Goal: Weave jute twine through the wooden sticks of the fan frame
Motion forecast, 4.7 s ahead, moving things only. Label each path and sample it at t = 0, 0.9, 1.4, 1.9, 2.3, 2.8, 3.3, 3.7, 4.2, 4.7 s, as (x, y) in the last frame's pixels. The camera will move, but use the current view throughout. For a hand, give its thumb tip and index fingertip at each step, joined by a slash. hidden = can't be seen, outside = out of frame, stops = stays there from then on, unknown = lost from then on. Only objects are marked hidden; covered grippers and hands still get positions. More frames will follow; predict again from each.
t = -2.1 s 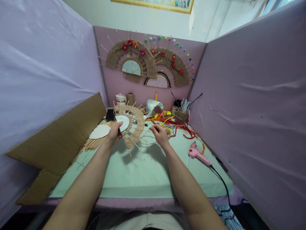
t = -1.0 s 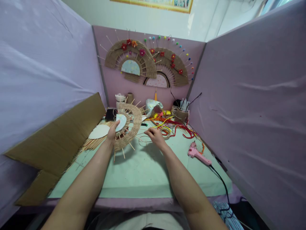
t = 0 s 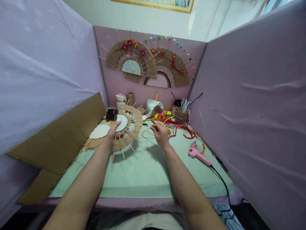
semicircular woven fan frame with wooden sticks: (129, 126) (134, 128) (131, 125) (133, 130) (134, 131) (135, 131) (136, 132) (135, 133) (135, 135) (135, 138)
length of jute twine: (149, 134) (151, 135) (151, 134) (152, 133) (154, 132) (154, 132) (154, 134) (155, 134) stops
left hand: (122, 122)/(126, 121) (127, 124)/(131, 124) (124, 121)/(127, 119) (127, 122)/(128, 121) (130, 124)/(131, 123) (129, 124)/(132, 124) (131, 124)/(133, 124) (131, 125)/(133, 124) (132, 128)/(133, 126) (132, 130)/(134, 128)
right hand: (151, 127)/(151, 128) (150, 128)/(151, 131) (152, 126)/(152, 130) (158, 123)/(158, 125) (159, 123)/(159, 124) (158, 123)/(158, 125) (154, 125)/(156, 128) (157, 123)/(159, 128) (160, 122)/(162, 127) (159, 123)/(161, 127)

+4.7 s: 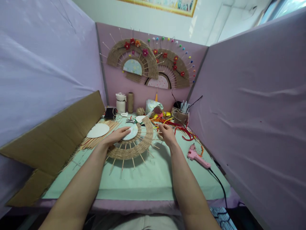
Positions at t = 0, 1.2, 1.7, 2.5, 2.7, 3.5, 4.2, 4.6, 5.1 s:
semicircular woven fan frame with wooden sticks: (135, 139) (137, 141) (137, 144) (137, 147) (136, 148) (136, 153) (135, 147) (135, 147) (134, 144)
length of jute twine: (157, 135) (162, 135) (163, 133) (160, 133) (160, 133) stops
left hand: (132, 130)/(134, 128) (134, 132)/(135, 129) (135, 135)/(137, 132) (135, 137)/(137, 134) (134, 138)/(137, 135) (136, 142)/(139, 140) (134, 135)/(137, 133) (134, 135)/(138, 134) (134, 133)/(137, 130)
right hand: (159, 124)/(161, 129) (161, 123)/(164, 125) (166, 121)/(168, 121) (160, 125)/(160, 123) (159, 126)/(159, 124) (167, 120)/(163, 126) (166, 121)/(160, 123) (165, 121)/(157, 126) (166, 120)/(158, 125)

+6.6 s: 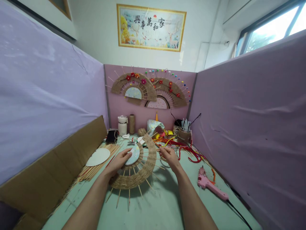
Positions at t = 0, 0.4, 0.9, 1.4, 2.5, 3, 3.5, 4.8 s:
semicircular woven fan frame with wooden sticks: (137, 164) (139, 169) (137, 165) (136, 162) (138, 164) (137, 160) hidden (137, 154)
left hand: (133, 152)/(135, 148) (136, 158)/(138, 156) (136, 154)/(136, 153) (134, 151)/(134, 149) (136, 154)/(137, 154) (134, 152)/(134, 150) unknown
right hand: (159, 147)/(158, 153) (160, 148)/(160, 154) (163, 145)/(159, 151) (167, 143)/(164, 148) (159, 148)/(157, 152) (159, 147)/(157, 151) (163, 145)/(161, 149) (158, 147)/(156, 155)

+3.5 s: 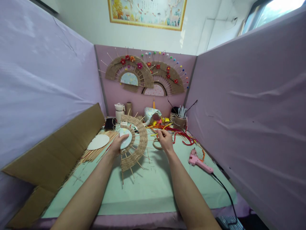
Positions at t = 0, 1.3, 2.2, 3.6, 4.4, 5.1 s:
semicircular woven fan frame with wooden sticks: hidden (134, 138) (131, 134) (129, 131) (125, 129) (120, 127)
right hand: (158, 130)/(156, 134) (154, 132)/(152, 139) (159, 129)/(157, 134) (154, 132)/(152, 136) (157, 130)/(156, 134) (158, 129)/(155, 133)

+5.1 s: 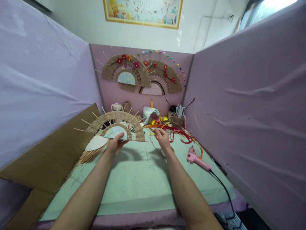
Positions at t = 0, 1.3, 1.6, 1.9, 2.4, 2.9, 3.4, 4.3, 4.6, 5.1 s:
semicircular woven fan frame with wooden sticks: (118, 127) (119, 127) (117, 129) (115, 128) (108, 128) (111, 129) (119, 131) stops
length of jute twine: (156, 144) (155, 146) (155, 145) (154, 145) (168, 151) (168, 151) (168, 152) (159, 153) (158, 153) (156, 153)
left hand: (124, 133)/(122, 131) (126, 133)/(124, 131) (134, 138)/(136, 133) (134, 137)/(137, 132) (129, 134)/(126, 124) (129, 134)/(130, 128) (129, 139)/(132, 130) (127, 142)/(132, 133) (125, 144)/(129, 139) (124, 146)/(128, 141)
right hand: (156, 128)/(153, 132) (150, 132)/(149, 138) (149, 133)/(148, 138) (148, 133)/(147, 139) (146, 135)/(146, 138) (143, 139)/(142, 141) (143, 139)/(143, 141) (144, 139)/(149, 141) (145, 144)/(146, 142) (144, 141)/(145, 142)

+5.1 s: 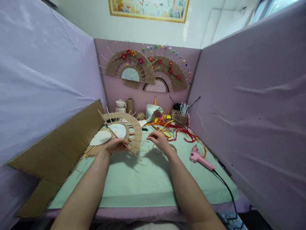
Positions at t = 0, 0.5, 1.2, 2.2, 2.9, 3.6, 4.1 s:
semicircular woven fan frame with wooden sticks: (122, 128) (123, 128) (126, 126) (129, 129) (130, 129) (130, 126) (133, 127)
length of jute twine: (159, 150) (160, 150) (161, 151) (170, 149) stops
left hand: (127, 142)/(131, 138) (126, 142)/(133, 133) (130, 141)/(135, 134) (126, 130)/(129, 133) (121, 127)/(129, 132) (125, 127)/(126, 127) (127, 128)/(127, 126)
right hand: (147, 138)/(148, 139) (147, 136)/(148, 138) (146, 137)/(149, 141) (150, 133)/(152, 135) stops

